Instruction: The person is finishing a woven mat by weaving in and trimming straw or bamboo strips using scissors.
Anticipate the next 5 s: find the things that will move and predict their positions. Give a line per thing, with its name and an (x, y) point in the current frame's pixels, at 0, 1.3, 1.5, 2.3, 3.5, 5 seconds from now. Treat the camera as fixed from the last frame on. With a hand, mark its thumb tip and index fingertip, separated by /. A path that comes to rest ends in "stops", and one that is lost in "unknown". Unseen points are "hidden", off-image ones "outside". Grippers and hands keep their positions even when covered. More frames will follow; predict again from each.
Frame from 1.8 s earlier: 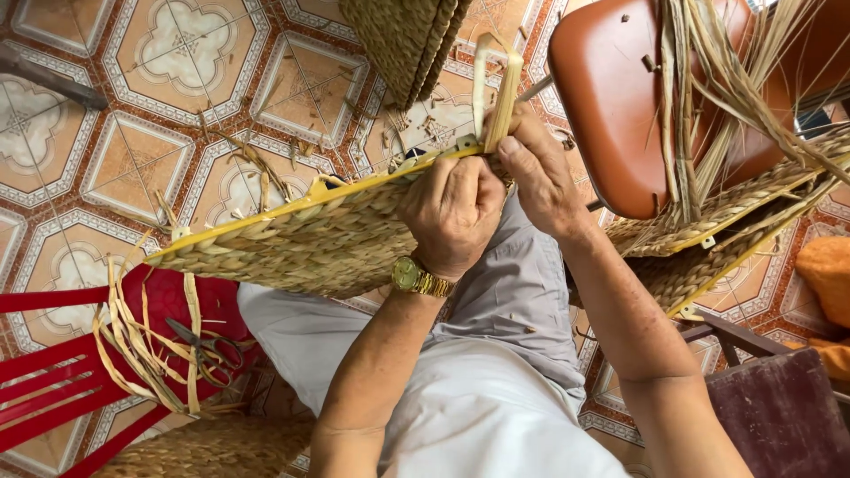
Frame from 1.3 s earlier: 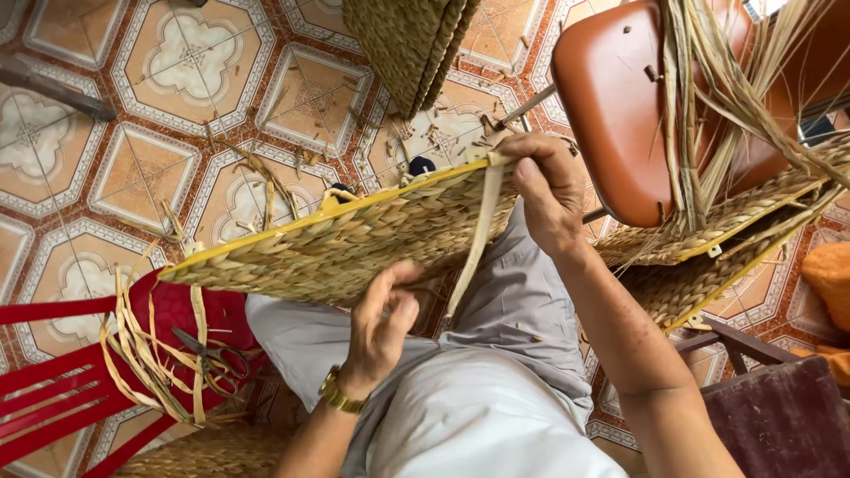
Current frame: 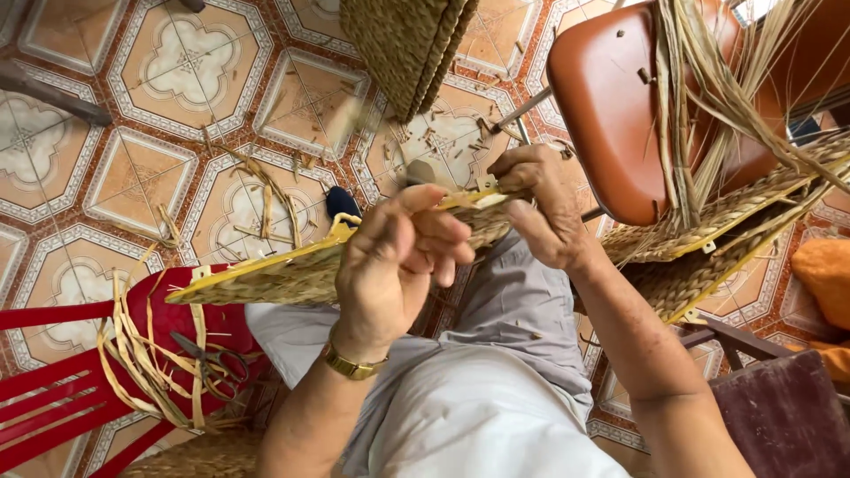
woven straw mat panel with yellow rim: (325, 263) (380, 232) (379, 229) (412, 230) (408, 219) (348, 249)
short pale straw strip: (471, 200) (471, 177) (464, 181) (464, 102) (626, 138) (446, 236)
left hand: (408, 232)/(446, 209) (457, 177)/(468, 167) (456, 182)/(467, 174) (516, 169)/(508, 170) (540, 193)/(539, 178) (387, 327)/(378, 317)
right hand: (512, 195)/(503, 190) (494, 187)/(504, 177) (485, 188)/(493, 174) (555, 152)/(530, 144) (571, 169)/(665, 124) (474, 173)/(472, 163)

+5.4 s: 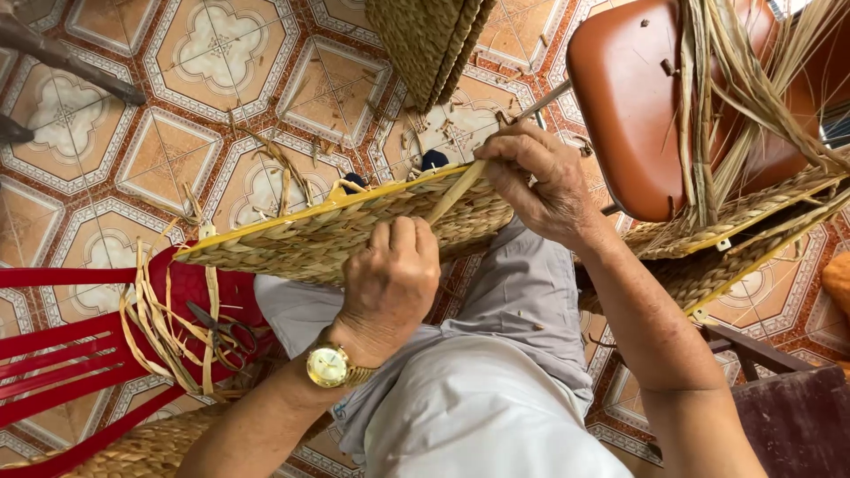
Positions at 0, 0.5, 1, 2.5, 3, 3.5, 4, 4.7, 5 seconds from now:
woven straw mat panel with yellow rim: (345, 236) (326, 246) (347, 232) (335, 246) (337, 231) (323, 233) (347, 239) stops
short pale straw strip: (452, 195) (474, 185) (458, 197) (460, 194) (468, 164) (477, 167) (473, 178) (487, 196) (485, 198)
left hand: (420, 237)/(413, 234) (453, 184)/(452, 165) (430, 255)/(426, 256) (442, 176)/(432, 169) (446, 140)/(450, 135) (457, 148)/(460, 148) (474, 192)/(462, 179) (488, 231)/(488, 236) (507, 238)/(497, 212)
right hand: (485, 168)/(482, 153) (467, 185)/(483, 155) (479, 183)/(475, 156) (461, 182)/(490, 173) (488, 176)/(495, 160) (496, 166)/(497, 153) (504, 171)/(511, 161) (489, 166)/(506, 164) (488, 174)/(501, 164)

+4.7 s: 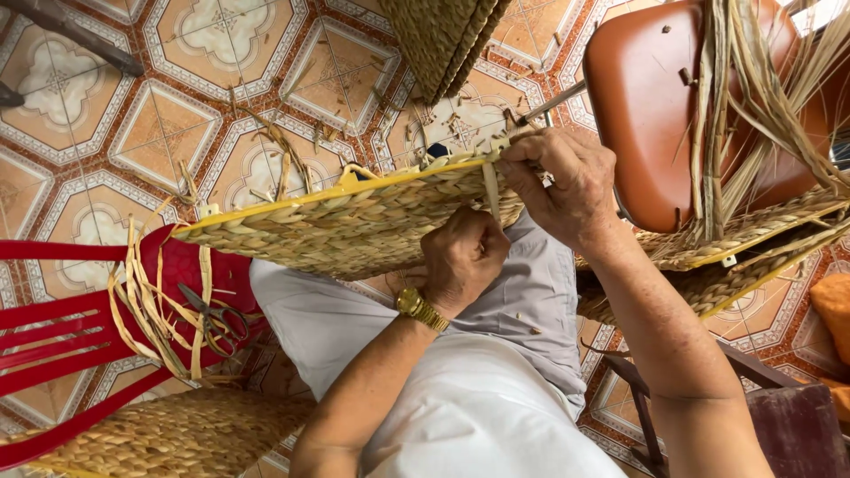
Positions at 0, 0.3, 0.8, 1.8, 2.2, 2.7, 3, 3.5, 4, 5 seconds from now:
woven straw mat panel with yellow rim: (352, 223) (347, 220) (342, 218) (346, 219) (344, 204) (389, 232) (393, 222) (327, 216) (341, 222) (343, 223)
short pale straw strip: (491, 190) (491, 191) (488, 188) (499, 239) (465, 161) (469, 130) (481, 132) (486, 155) (462, 147) (479, 200)
left hand: (490, 226)/(490, 230) (510, 233)/(502, 206) (481, 208)/(488, 211) (496, 269)/(503, 302) (370, 274)/(404, 254) (453, 112)/(453, 94) (476, 115)/(474, 111) (470, 150)/(462, 134) (454, 177)/(441, 177) (479, 237)/(486, 249)
right hand: (498, 158)/(515, 158) (496, 166)/(510, 156) (508, 166)/(526, 145) (496, 178)/(506, 169) (485, 166)/(491, 151) (474, 171)/(491, 146) (479, 160)/(488, 142) (477, 172)/(491, 152) (485, 159)/(492, 149) (479, 165)/(486, 152)

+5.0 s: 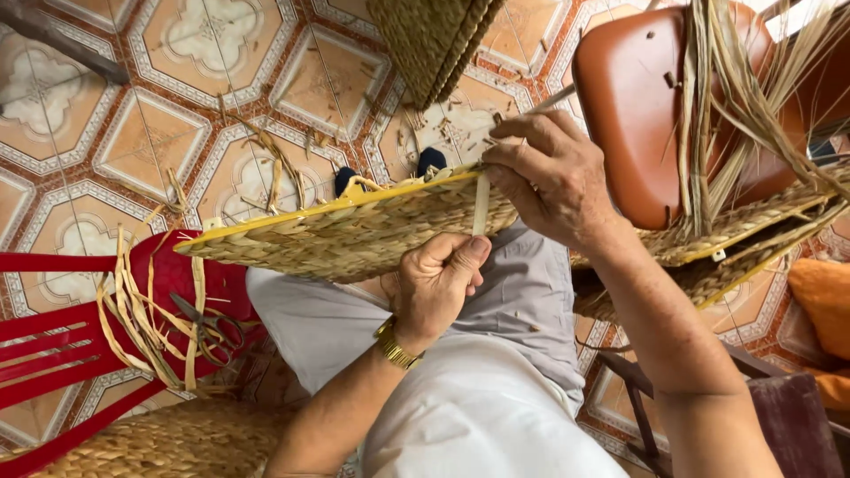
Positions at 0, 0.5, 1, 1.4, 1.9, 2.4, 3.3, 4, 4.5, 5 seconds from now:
woven straw mat panel with yellow rim: (348, 232) (400, 244) (402, 240) (394, 240) (395, 238) (335, 234) (342, 233) (390, 253) (392, 239) (391, 236)
short pale straw strip: (481, 206) (469, 83) (497, 146) (498, 144) (486, 148) (464, 147) (465, 188) (446, 113) (478, 148) (471, 160)
left hand: (483, 242)/(489, 254) (490, 135)/(506, 113) (491, 131)/(488, 129) (497, 127)/(498, 117) (469, 128)/(464, 129) (446, 191)/(458, 172) (457, 235)/(461, 233) (459, 151)/(464, 133) (479, 136)/(469, 132) (465, 164)/(447, 161)
right hand: (483, 172)/(489, 159) (480, 179)/(482, 157) (473, 174)/(479, 156) (473, 165)/(482, 159) (479, 173)/(487, 160) (476, 147)/(492, 161) (480, 173)/(492, 168) (474, 171)/(485, 162) (468, 170)/(488, 157) (466, 176)/(483, 164)

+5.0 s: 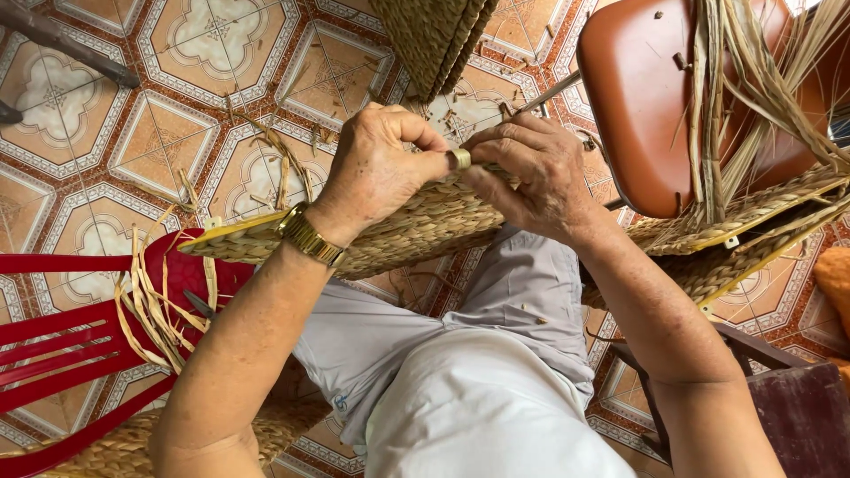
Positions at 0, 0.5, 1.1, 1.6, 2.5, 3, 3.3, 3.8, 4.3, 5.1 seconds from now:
woven straw mat panel with yellow rim: (385, 236) (330, 237) (342, 230) (348, 223) (365, 213) (357, 213) stops
short pale straw strip: (460, 158) (439, 153) (452, 193) (457, 182) (464, 181) (454, 166) stops
long tan straw strip: hidden hidden hidden hidden (719, 48) (699, 110) (584, 147) (575, 178) (548, 162) (543, 168)
left hand: (457, 162)/(439, 160) (438, 179)/(442, 172) (451, 227)/(445, 212) (445, 216)/(450, 218) (452, 225)/(453, 228) (574, 261)/(574, 231) (595, 164)/(598, 170) (557, 204)/(532, 181) (535, 182)/(541, 193) (435, 307)/(449, 316)
right hand: (458, 174)/(475, 162) (457, 150)/(479, 157) (477, 161)/(470, 145) (491, 150)/(500, 128) (742, 84)/(730, 87) (736, 163)/(725, 157) (612, 248)/(598, 238) (577, 155)/(555, 157) (566, 131)/(543, 136) (673, 11)/(647, 44)

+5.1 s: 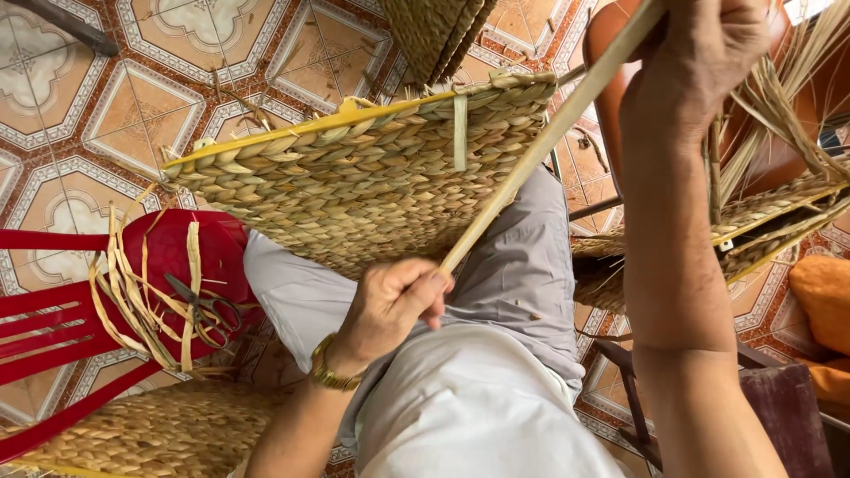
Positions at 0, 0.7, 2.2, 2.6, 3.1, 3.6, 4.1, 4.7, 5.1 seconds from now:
woven straw mat panel with yellow rim: (365, 179) (365, 179) (329, 195) (333, 191) (369, 204) (337, 201) (302, 207) (336, 211) (334, 209)
short pale straw strip: (461, 131) (461, 131) (463, 163) (461, 143) (456, 112) hidden hidden hidden hidden
long tan straw strip: (551, 135) (474, 190) hidden hidden (441, 182) (452, 181) (432, 129) (398, 163) (406, 156)
left hand: (434, 277)/(448, 288) (456, 228)/(458, 229) (447, 169)/(450, 153) (453, 174)/(464, 158) (458, 84)/(445, 86) (465, 178)/(434, 176) (417, 157)/(411, 149) (437, 182)/(438, 144) (436, 180)/(439, 140)
right hand: outside/(660, 11) (519, 132)/(518, 135) (463, 118)/(469, 111) (464, 122)/(470, 114) (474, 138)/(471, 122) (472, 138)/(463, 125) (467, 140)/(457, 126) (463, 145)/(449, 129) (465, 146)/(447, 128)

